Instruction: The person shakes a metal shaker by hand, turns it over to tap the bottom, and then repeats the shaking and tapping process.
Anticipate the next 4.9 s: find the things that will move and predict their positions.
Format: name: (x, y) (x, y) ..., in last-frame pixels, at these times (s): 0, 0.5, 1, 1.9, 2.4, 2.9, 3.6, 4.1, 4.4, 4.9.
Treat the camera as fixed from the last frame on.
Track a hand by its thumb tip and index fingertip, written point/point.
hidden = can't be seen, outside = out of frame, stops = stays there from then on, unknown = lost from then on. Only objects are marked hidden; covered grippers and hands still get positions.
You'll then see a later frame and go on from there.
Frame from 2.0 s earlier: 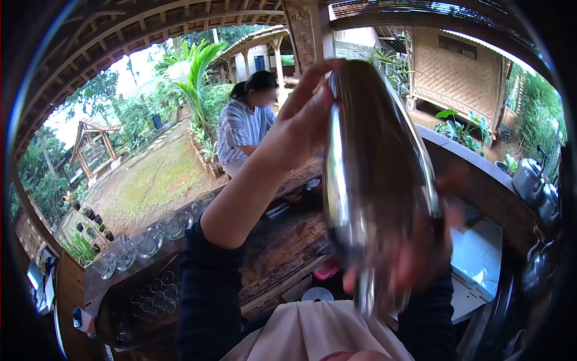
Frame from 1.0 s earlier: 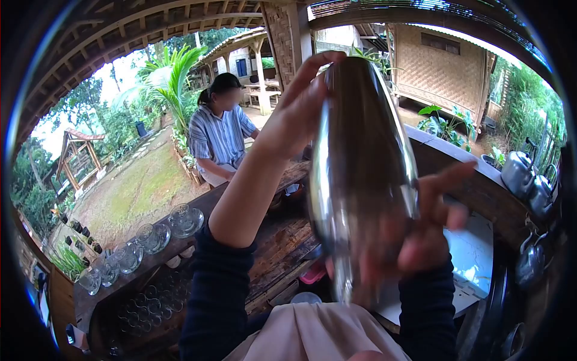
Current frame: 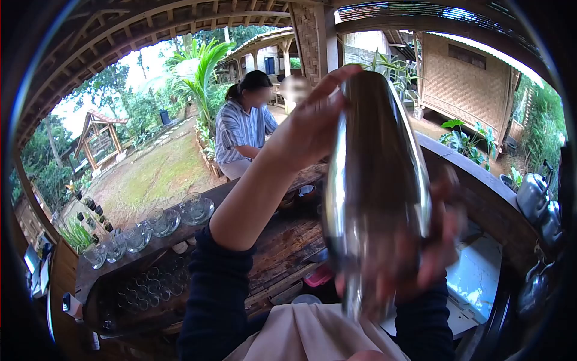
stainless steel cocktail shaker: (377, 190) (336, 172) (231, 206) (137, 206) (116, 227) (111, 242) (118, 273) (121, 275) (121, 271) (116, 269)
left hand: (333, 85)/(362, 73) (300, 103)/(324, 100) (209, 150)/(240, 144) (140, 205)/(149, 195) (109, 233)/(118, 220) (110, 244)/(116, 235) (100, 257)/(110, 235) (107, 259)/(109, 246) (109, 263)/(114, 250) (104, 266)/(107, 251)
right hand: (376, 187)/(404, 156) (325, 169)/(342, 126) (237, 250)/(232, 250) (127, 231)/(118, 208) (109, 245)/(103, 221) (101, 252)/(95, 228) (133, 307)/(123, 301) (137, 307)/(124, 298) (135, 290)/(117, 271) (123, 286)/(110, 272)

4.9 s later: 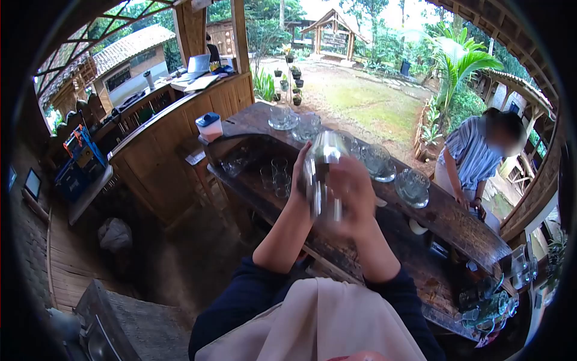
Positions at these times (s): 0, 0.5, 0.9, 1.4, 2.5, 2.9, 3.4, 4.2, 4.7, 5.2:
stainless steel cocktail shaker: (326, 174) (324, 199) (328, 230) (335, 239) (310, 193) (297, 216) (339, 193) (542, 221) hidden hidden
left hand: (305, 150)/(325, 143) (299, 156)/(323, 142) (301, 164)/(336, 159) (292, 168)/(322, 142) (289, 151)/(314, 147) (273, 154)/(306, 133) (319, 144)/(346, 106) (540, 195)/(546, 214) unknown
right hand: (324, 203)/(328, 181) (323, 241)/(320, 236) (305, 276)/(319, 291) (317, 274)/(327, 272) (298, 230)/(308, 213) (279, 267)/(279, 281) (317, 251)/(313, 263) (535, 226)/(560, 207) unknown

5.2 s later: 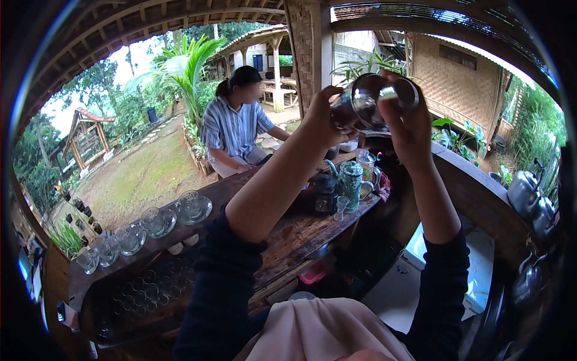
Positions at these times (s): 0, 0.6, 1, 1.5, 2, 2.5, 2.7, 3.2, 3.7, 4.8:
stainless steel cocktail shaker: (371, 102) (426, 158) (405, 97) (397, 102) (372, 101) (274, 133) (244, 249) (150, 280) (112, 298) (107, 336)
left hand: (338, 87)/(349, 99) (395, 92)/(416, 92) (368, 87)/(384, 94) (366, 80)/(378, 86) (345, 84)/(361, 86) (263, 121)/(288, 112) (191, 186)/(223, 153) (125, 248)/(142, 220) (94, 280)/(95, 256) (76, 320)/(75, 293)
right hand: (372, 117)/(389, 78) (424, 170)/(461, 143) (413, 116)/(425, 85) (403, 132)/(427, 95) (369, 120)/(388, 90) (267, 167)/(271, 122) (231, 265)/(214, 232) (176, 330)/(157, 334) (130, 332)/(111, 328) outside

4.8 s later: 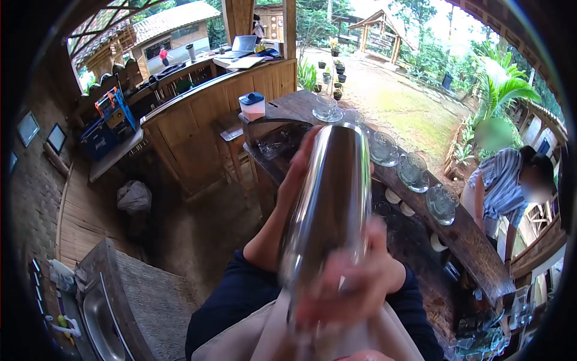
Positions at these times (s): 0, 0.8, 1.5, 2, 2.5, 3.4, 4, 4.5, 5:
stainless steel cocktail shaker: (326, 219) (322, 166) (332, 189) (335, 191) (390, 183) (533, 257) hidden hidden hidden
left hand: (300, 151)/(338, 142) (315, 143)/(330, 144) (308, 144)/(331, 128) (324, 144)/(356, 145) (380, 147)/(403, 151) (541, 211)/(549, 232) unknown
right hand: (313, 271)/(317, 278) (316, 193)/(322, 169) (319, 223)/(326, 213) (316, 240)/(308, 237) (380, 221)/(388, 196) (515, 279)/(540, 265) unknown

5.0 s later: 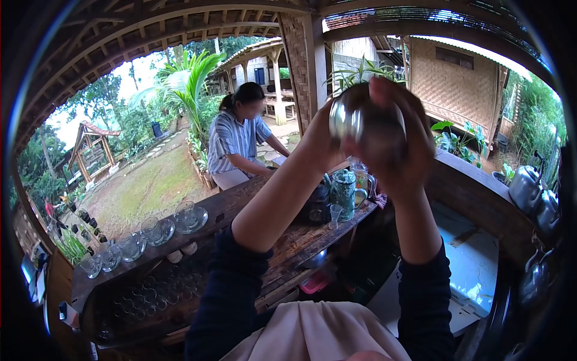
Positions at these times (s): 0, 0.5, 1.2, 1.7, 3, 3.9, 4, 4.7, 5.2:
stainless steel cocktail shaker: (366, 124) (355, 128) (376, 159) (380, 156) (319, 195) (208, 208) (206, 226) (133, 291) (106, 292)
left hand: (338, 98)/(354, 100) (339, 98)/(356, 90) (360, 100)/(372, 85) (356, 93)/(367, 79) (292, 139)/(316, 132) (194, 209)/(205, 199) (188, 211)/(201, 199) (103, 269)/(106, 238) (84, 280)/(84, 250)
right hand: (352, 145)/(365, 104) (348, 145)/(363, 103) (359, 187)/(372, 149) (372, 159)/(390, 127) (311, 188)/(316, 167) (205, 228)/(204, 197) (204, 244)/(202, 215) (166, 336)/(170, 355) (129, 328)/(129, 337)

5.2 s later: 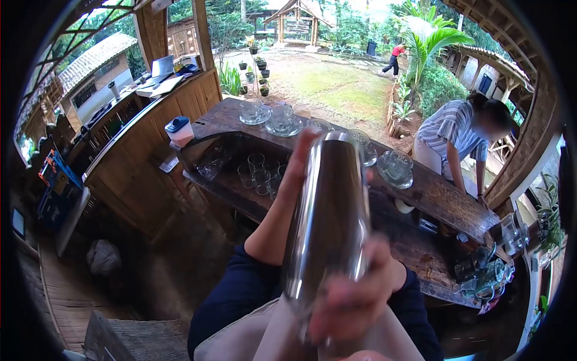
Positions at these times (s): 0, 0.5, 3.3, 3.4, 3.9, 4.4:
stainless steel cocktail shaker: (328, 226) (318, 204) (439, 205) (439, 147) (515, 186) (549, 226)
left hand: (283, 162)/(321, 131) (303, 141)/(346, 145) (413, 137)/(432, 134) (416, 136)/(432, 145) (510, 168)/(519, 177) (536, 197)/(541, 211)
right hand: (316, 289)/(321, 316) (300, 267)/(298, 274) (437, 220)/(468, 205) (449, 175)/(463, 148) (513, 209)/(533, 192) unknown

